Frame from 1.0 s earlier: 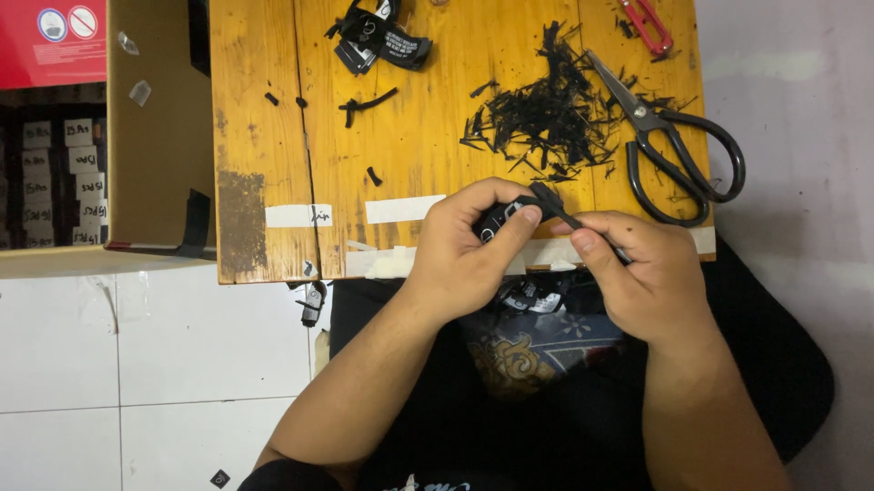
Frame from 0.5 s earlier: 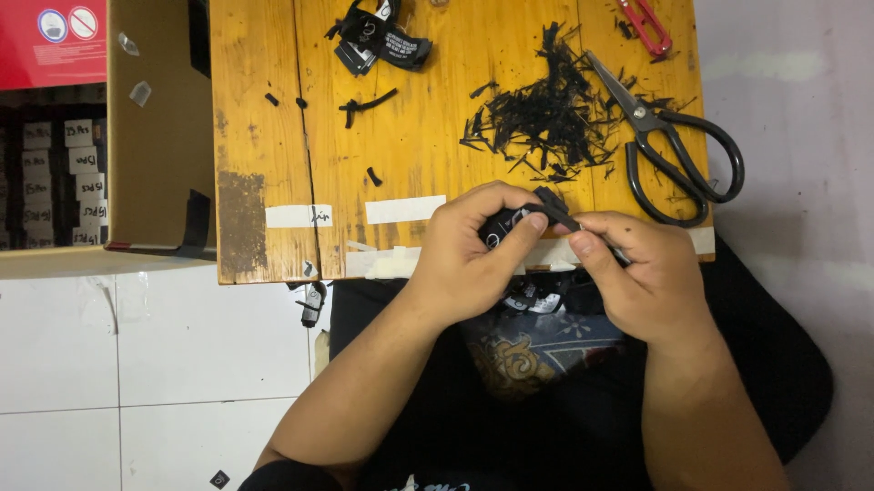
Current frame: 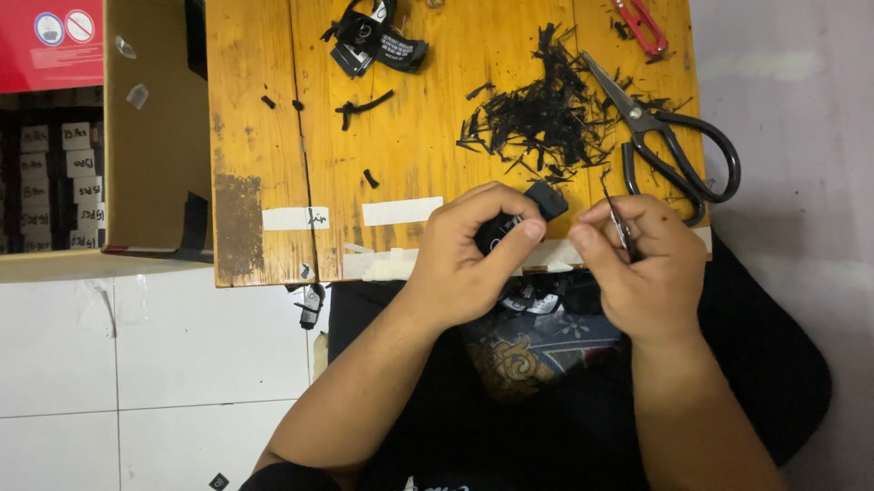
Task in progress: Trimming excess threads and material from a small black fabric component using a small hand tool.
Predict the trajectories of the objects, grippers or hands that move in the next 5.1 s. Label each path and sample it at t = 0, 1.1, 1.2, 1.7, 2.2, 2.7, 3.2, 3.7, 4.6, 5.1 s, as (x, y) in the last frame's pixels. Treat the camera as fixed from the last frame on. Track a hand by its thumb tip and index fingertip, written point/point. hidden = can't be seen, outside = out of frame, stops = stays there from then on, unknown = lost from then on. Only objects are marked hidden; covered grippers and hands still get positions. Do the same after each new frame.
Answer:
bunch of black printed fabric labels: (520, 215) (531, 220) (531, 220) (529, 219) (511, 207) (506, 205) (509, 206) stops
small dark thread snips: (621, 229) (615, 230) (615, 230) (608, 234) (595, 222) (580, 229) (576, 228) (575, 227) (588, 223) (592, 219)
left hand: (535, 220)/(544, 226) (533, 237)/(542, 197) (533, 237)/(545, 198) (539, 228)/(551, 218) (521, 206)/(527, 207) (520, 200)/(526, 202) (528, 206)/(531, 204) (523, 204)/(530, 203) (527, 216)/(538, 217) (532, 218)/(528, 221)
right hand: (574, 228)/(587, 213) (558, 227)/(575, 204) (560, 225)/(574, 206) (562, 229)/(567, 214) (589, 225)/(569, 211) (571, 232)/(563, 222) (571, 229)/(558, 222) (576, 226)/(558, 227) (589, 222)/(564, 218) (597, 223)/(572, 213)

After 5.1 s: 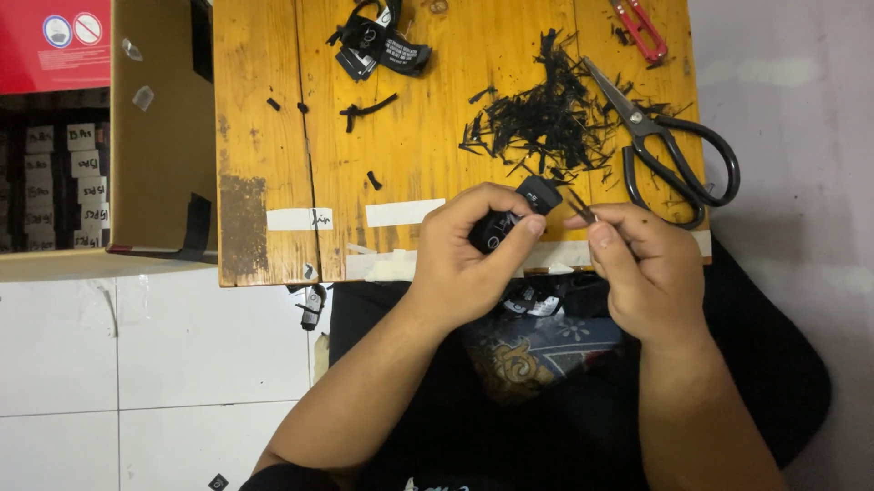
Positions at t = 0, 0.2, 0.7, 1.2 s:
right hand: (600, 227)/(575, 217) (584, 232)/(573, 218) stops

